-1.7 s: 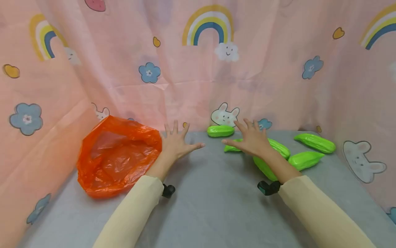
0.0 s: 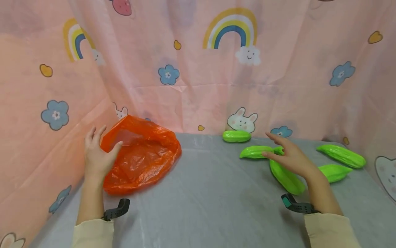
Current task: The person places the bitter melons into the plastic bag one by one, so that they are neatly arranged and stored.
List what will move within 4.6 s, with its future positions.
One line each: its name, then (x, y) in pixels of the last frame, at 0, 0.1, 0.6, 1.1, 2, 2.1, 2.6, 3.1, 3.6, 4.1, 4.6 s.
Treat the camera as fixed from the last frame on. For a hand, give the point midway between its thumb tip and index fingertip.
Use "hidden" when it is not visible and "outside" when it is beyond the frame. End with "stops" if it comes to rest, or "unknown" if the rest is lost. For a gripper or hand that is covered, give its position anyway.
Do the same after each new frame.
orange plastic bag: (140, 154) (140, 154) (140, 154) (140, 154) (157, 152) (159, 152) (171, 153) stops
green bitter melon: (287, 177) (287, 177) (287, 177) (287, 177) (286, 177) (286, 177) (286, 176) (275, 163) (257, 152) (247, 148) (224, 142)
left hand: (120, 133) (120, 135) (122, 142) (122, 143) (138, 137) (140, 137) (149, 135) (151, 137) (150, 137) (149, 137) (147, 138)
right hand: (268, 142) (269, 144) (272, 149) (272, 155) (277, 165) (278, 166) (279, 167) (271, 153) (259, 140) (251, 134) (227, 131)

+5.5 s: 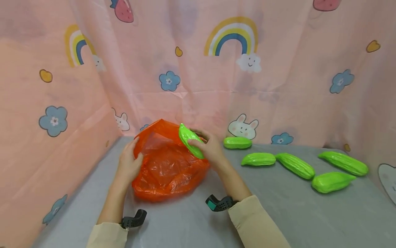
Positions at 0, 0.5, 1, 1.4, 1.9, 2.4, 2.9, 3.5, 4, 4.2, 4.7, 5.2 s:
green bitter melon: (192, 142) (188, 145) (186, 149) (186, 152) (187, 156) (186, 161) stops
right hand: (195, 134) (191, 138) (188, 145) (187, 149) (188, 153) (188, 158) (187, 160) (187, 156) (191, 146) (194, 145) (215, 147) (240, 145)

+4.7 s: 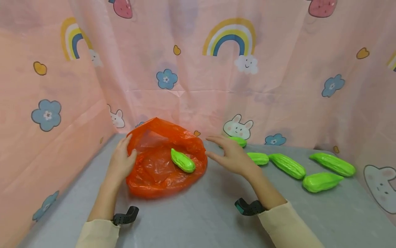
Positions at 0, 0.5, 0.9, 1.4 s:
right hand: (211, 146) (235, 145) (241, 144) (248, 146)

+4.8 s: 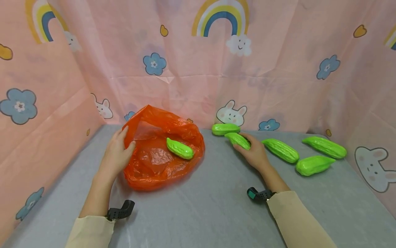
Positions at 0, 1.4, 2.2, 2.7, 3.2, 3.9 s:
green bitter melon: (239, 141) (208, 131) (177, 131) (170, 137) (169, 144) (169, 150)
right hand: (242, 138) (210, 129) (180, 130) (174, 134) (172, 143) (172, 148)

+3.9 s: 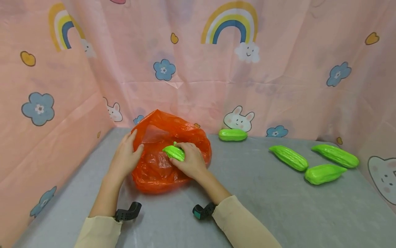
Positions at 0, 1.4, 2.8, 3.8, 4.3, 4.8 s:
green bitter melon: (176, 154) (178, 159) (180, 163) stops
right hand: (178, 152) (179, 157) (189, 146) (245, 144) (260, 141) (274, 138)

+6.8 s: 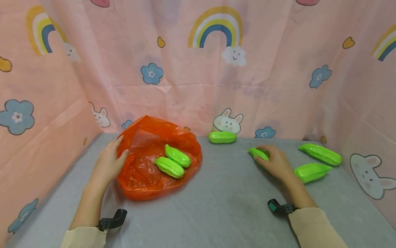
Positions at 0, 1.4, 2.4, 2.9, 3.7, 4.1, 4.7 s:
green bitter melon: (262, 156) (232, 149) (184, 145) (168, 144) (161, 154) (159, 158) (153, 162)
right hand: (260, 152) (228, 142) (186, 140) (171, 142) (162, 152) (159, 156) (154, 161)

